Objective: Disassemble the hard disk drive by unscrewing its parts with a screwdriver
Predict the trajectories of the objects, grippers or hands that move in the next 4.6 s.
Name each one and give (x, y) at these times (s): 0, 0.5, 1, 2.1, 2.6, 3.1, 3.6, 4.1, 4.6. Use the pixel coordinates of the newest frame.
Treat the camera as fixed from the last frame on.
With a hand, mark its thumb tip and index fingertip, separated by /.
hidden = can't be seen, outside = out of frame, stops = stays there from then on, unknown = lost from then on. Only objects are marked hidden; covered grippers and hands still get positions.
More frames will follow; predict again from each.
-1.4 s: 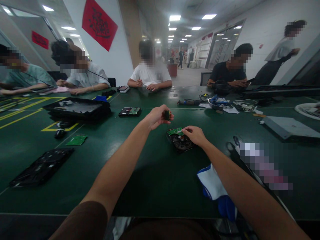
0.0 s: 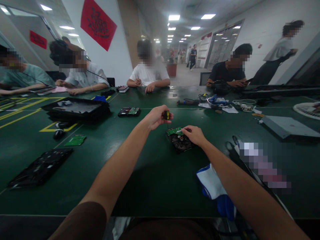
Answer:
left hand: (170, 109)/(171, 111) (170, 109)/(172, 112) (168, 108)/(171, 112) (168, 107)/(170, 110) (173, 108)/(171, 109) (175, 115)/(171, 107) (170, 114)/(172, 107) (174, 114)/(169, 107) (173, 114)/(173, 108)

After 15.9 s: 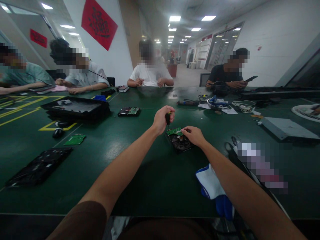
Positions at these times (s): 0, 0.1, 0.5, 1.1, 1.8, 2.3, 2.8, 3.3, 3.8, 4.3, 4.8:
left hand: (172, 108)/(173, 111) (172, 107)/(172, 111) (174, 107)/(169, 113) (171, 105)/(168, 110) (168, 102)/(170, 114) (171, 104)/(170, 113) (174, 104)/(173, 112) (172, 105)/(171, 110) (176, 107)/(174, 113) (173, 106)/(171, 112) (172, 107)/(172, 113)

